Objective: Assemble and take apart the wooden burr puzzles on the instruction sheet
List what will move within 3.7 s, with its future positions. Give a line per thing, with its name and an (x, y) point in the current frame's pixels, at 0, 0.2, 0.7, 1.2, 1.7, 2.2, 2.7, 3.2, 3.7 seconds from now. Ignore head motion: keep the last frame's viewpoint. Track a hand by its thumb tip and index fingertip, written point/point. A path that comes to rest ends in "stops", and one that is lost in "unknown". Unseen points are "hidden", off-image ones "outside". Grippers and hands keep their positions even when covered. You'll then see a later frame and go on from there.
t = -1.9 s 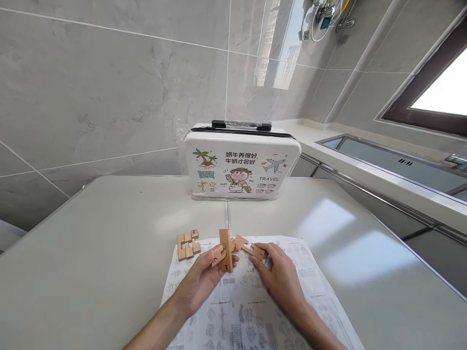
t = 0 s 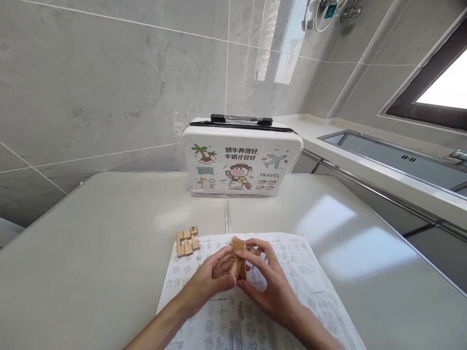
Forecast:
notched wooden puzzle slat: (250, 250) (250, 250) (250, 250) (250, 250) (250, 250) (250, 250) (250, 250) (241, 258) (244, 282)
wooden puzzle slat with a central slot: (239, 256) (241, 254) (243, 257) (243, 262) (241, 265) (228, 257) (235, 264) (239, 279) (239, 292)
notched wooden puzzle slat: (235, 270) (234, 274) (240, 280) (248, 279) (258, 279) (267, 260) (256, 238) (246, 246) (248, 263)
left hand: (236, 279)/(245, 244) (237, 286)/(247, 248) (241, 296)/(253, 258) (244, 262)/(255, 263) (243, 265)/(250, 271) (229, 257)/(235, 260) (233, 266)/(234, 271) (240, 276)/(237, 278) (254, 310)/(250, 261)
right hand: (243, 276)/(237, 255) (246, 272)/(236, 254) (247, 266)/(240, 257) (249, 269)/(241, 266) (241, 276)/(240, 268) (256, 259)/(247, 255) (263, 242)/(258, 244) (256, 247)/(250, 246) (253, 253)/(244, 247)

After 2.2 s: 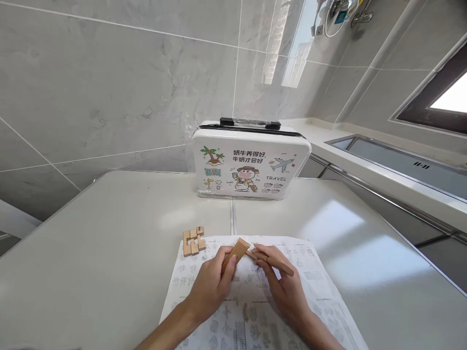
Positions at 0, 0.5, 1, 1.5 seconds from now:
notched wooden puzzle slat: (252, 253) (252, 253) (248, 258) (251, 281)
wooden puzzle slat with a central slot: (234, 257) (241, 265) (245, 279) (244, 292)
notched wooden puzzle slat: (274, 262) (262, 240) (251, 247) (253, 264)
left hand: (236, 257)/(240, 260) (239, 266)/(240, 272) (246, 277)/(242, 278) (259, 311)/(256, 262)
right hand: (262, 260)/(253, 256) (269, 244)/(264, 246) (262, 248)/(255, 248) (259, 254)/(250, 248)

